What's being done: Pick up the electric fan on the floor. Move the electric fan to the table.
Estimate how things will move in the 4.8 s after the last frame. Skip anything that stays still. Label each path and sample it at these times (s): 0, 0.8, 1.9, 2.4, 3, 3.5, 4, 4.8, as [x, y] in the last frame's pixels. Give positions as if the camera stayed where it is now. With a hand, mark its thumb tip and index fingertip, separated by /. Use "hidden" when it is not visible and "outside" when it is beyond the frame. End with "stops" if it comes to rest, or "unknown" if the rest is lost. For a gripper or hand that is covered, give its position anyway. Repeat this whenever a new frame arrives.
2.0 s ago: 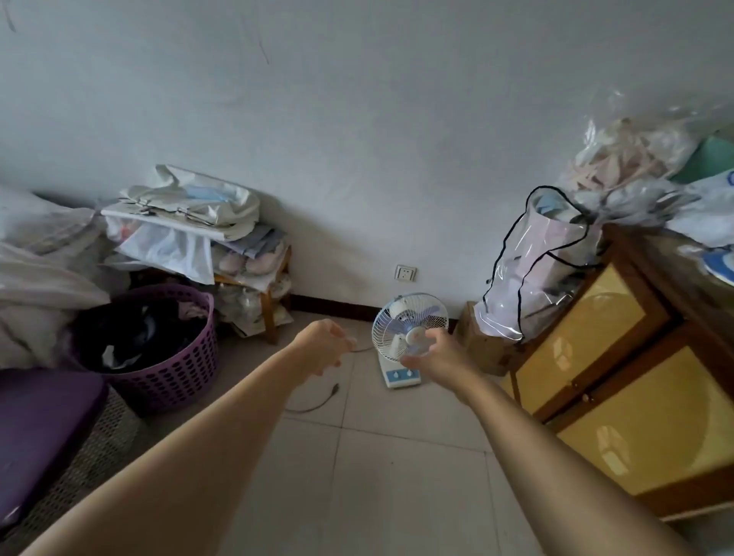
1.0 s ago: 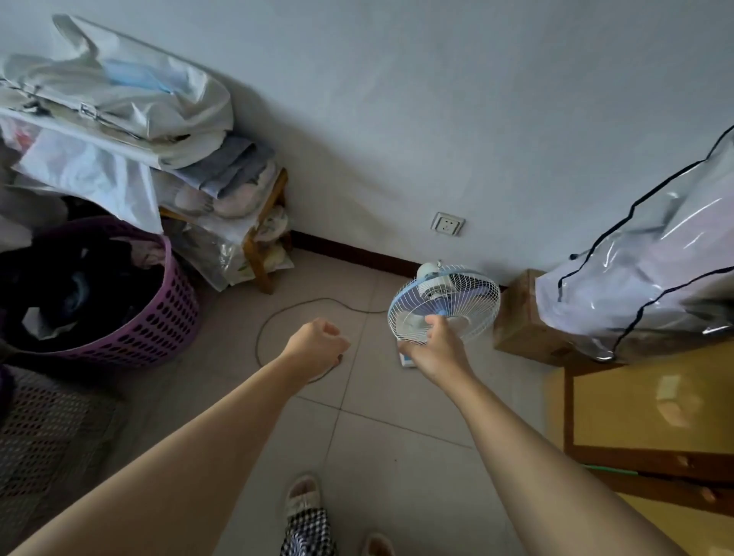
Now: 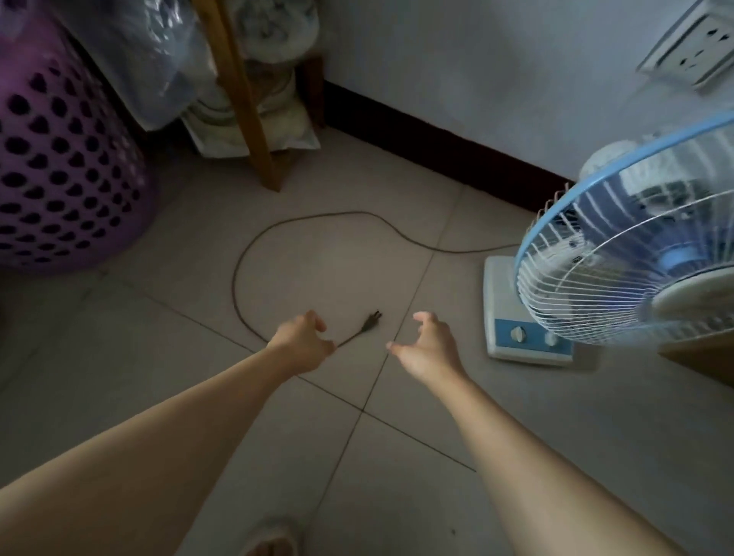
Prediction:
white and blue electric fan: [625, 264] [625, 264] [625, 264] [625, 264] [625, 264] [625, 264] [579, 227] [568, 225]
gray power cord with plug: [275, 226] [270, 238] [432, 320] [476, 321] [474, 331] [460, 323] [444, 277] [442, 263]
left hand: [335, 338]/[324, 327] [311, 341]/[314, 341] [436, 293]/[447, 311] [464, 296]/[470, 313] [508, 326]/[523, 333] [492, 313]/[496, 317] [493, 309]/[476, 302] [502, 301]/[471, 304]
right hand: [387, 340]/[415, 312] [360, 342]/[355, 326] [476, 338]/[462, 336] [514, 377]/[500, 385] [518, 383]/[509, 366] [539, 358]/[565, 341] [530, 336]/[568, 331] [533, 312]/[548, 333]

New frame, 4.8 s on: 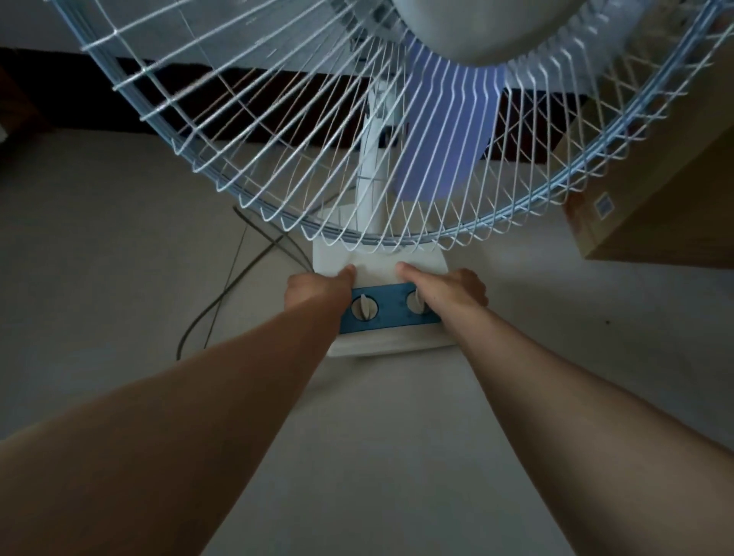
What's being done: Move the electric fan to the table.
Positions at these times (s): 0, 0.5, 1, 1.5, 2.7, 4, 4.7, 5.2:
white and blue electric fan: [390, 120] [379, 114] [375, 99] outside hidden hidden hidden hidden
gray power cord with plug: [270, 249] [264, 248] [253, 258] [219, 392] hidden hidden hidden hidden
left hand: [352, 262]/[321, 287] [341, 256]/[312, 286] [333, 272]/[306, 301] [295, 185]/[257, 238] unknown
right hand: [394, 258]/[440, 285] [396, 260]/[443, 277] [392, 275]/[432, 300] [387, 184]/[422, 243] unknown

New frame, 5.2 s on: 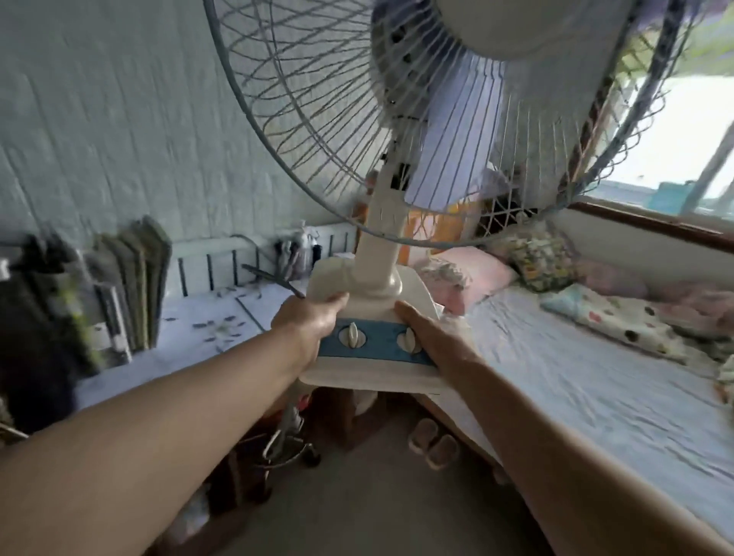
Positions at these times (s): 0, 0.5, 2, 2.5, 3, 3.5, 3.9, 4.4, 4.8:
white and blue electric fan: [404, 155] [278, 140] [282, 226] [296, 247] [297, 254] stops
gray power cord with plug: [289, 418] [192, 332] [243, 301] [257, 310] [260, 308] [261, 310] [260, 313] [266, 309] [268, 308]
left hand: [349, 284]/[316, 308] [239, 240]/[211, 264] [272, 285]/[253, 308] [289, 304]/[271, 322] [291, 308]/[271, 326] [293, 309]/[270, 327] [293, 310]/[271, 329] [299, 308]/[278, 324] [296, 311]/[280, 325]
right hand: [385, 295]/[407, 322] [279, 251]/[300, 275] [297, 286]/[311, 297] [313, 301]/[327, 310] [313, 304]/[327, 315] [314, 305]/[330, 313] [314, 305]/[331, 313] [316, 302]/[334, 305] [320, 304]/[333, 305]

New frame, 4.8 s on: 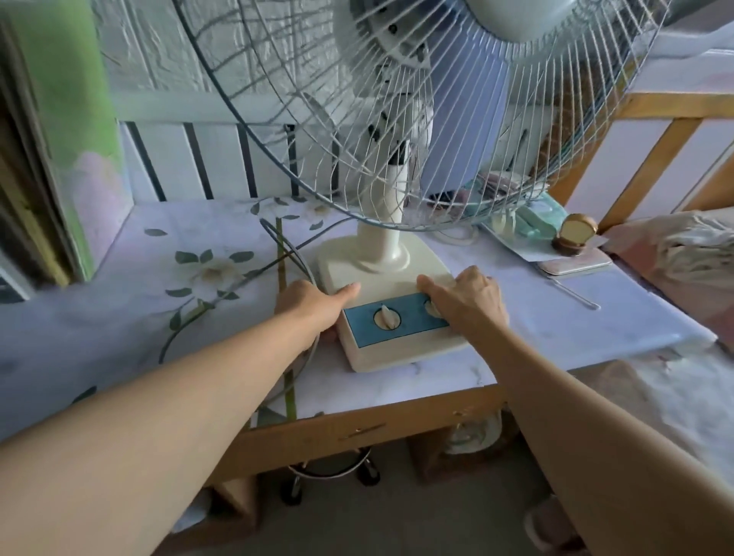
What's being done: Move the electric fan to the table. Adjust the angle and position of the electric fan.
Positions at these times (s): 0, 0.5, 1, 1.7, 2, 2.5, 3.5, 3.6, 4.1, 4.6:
white and blue electric fan: [407, 138] [424, 79] [424, 79] [424, 79] [424, 79] [424, 79] [454, 81] [458, 90] [440, 85] [443, 90]
gray power cord with plug: [281, 259] [257, 267] [210, 258] [261, 388] stops
left hand: [358, 280]/[322, 300] [263, 277]/[254, 292] [153, 234]/[158, 251] [191, 286]/[164, 215] [241, 243]/[239, 167] [348, 189]/[357, 150] [405, 178]/[391, 160] [413, 182]/[395, 168] [373, 202]/[396, 181] [380, 207]/[389, 198]
right hand: [421, 276]/[455, 283] [369, 296]/[409, 273] [280, 294]/[338, 272] [277, 305]/[340, 278] [285, 294]/[353, 272] [336, 313]/[369, 263] [398, 325]/[399, 273] [425, 323]/[408, 269] [334, 315]/[419, 272] [348, 323]/[399, 273]

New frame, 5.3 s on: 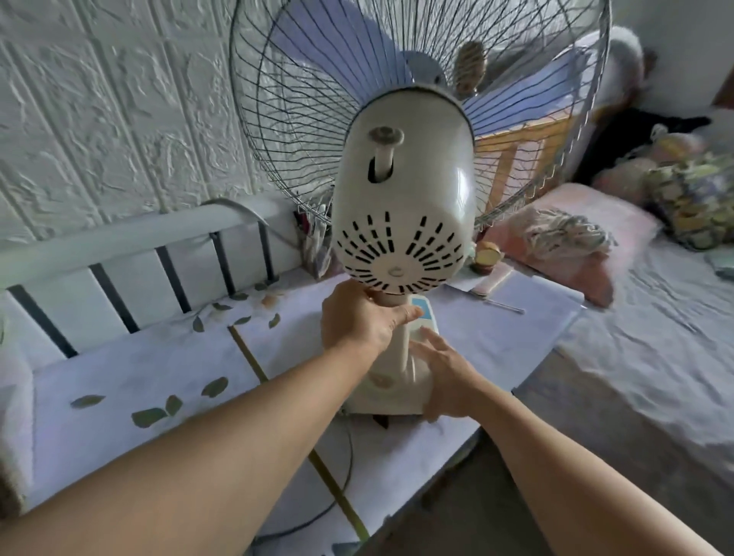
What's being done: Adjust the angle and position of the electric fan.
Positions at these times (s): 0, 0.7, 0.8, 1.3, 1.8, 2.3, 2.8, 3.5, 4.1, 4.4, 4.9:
white and blue electric fan: [405, 212] [403, 179] [403, 179] [389, 172] [404, 189] [411, 185] [403, 182] [410, 188] [413, 186] [410, 186] [403, 184]
left hand: [420, 304]/[386, 291] [351, 334]/[323, 262] [342, 325]/[314, 254] [308, 287]/[318, 227] [346, 274]/[360, 249] [378, 261]/[363, 267] [374, 248]/[370, 255] [370, 261]/[371, 263] [375, 270]/[371, 259] [372, 261]/[385, 263] [378, 292]/[376, 263]
right hand: [423, 413]/[400, 333] [417, 383]/[458, 271] [406, 366]/[464, 245] [304, 206]/[447, 158] [329, 198]/[446, 144] [335, 200]/[459, 140] [332, 200]/[453, 144] [337, 196]/[450, 140] [341, 192]/[455, 135] [339, 188]/[454, 135] [341, 180]/[447, 143]

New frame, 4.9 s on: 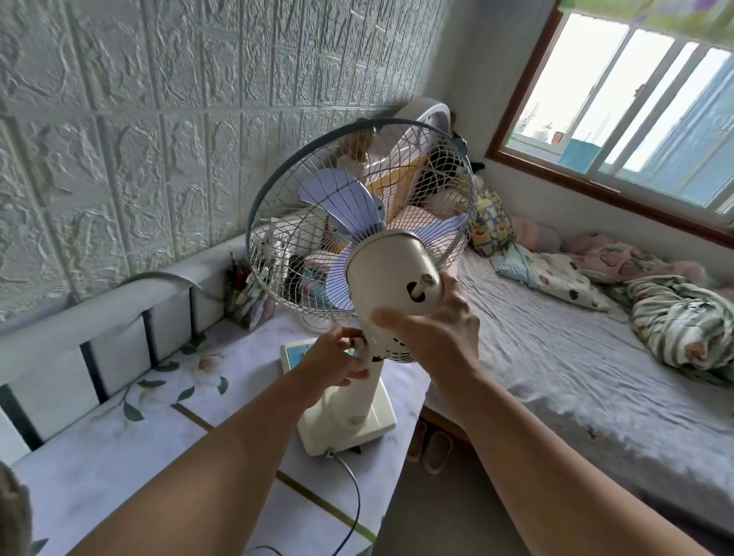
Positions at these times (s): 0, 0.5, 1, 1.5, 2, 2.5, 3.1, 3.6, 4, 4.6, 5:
left hand: [368, 362]/[368, 343] [367, 361]/[367, 341] [367, 359]/[367, 338] [363, 333]/[369, 339] [349, 341]/[357, 340] [356, 345]/[355, 342] [352, 348]/[353, 348] [363, 338]/[350, 348] [368, 338]/[365, 349] [358, 348]/[353, 350] [355, 339]/[337, 339]
right hand: [375, 309]/[426, 273] [374, 298]/[422, 273] [373, 286]/[418, 267] [367, 288]/[418, 265] [364, 288]/[413, 268] [367, 289]/[415, 266] [367, 288]/[417, 267] [367, 289]/[417, 265] [366, 289]/[415, 267] [366, 289]/[416, 265] [360, 284]/[416, 266]

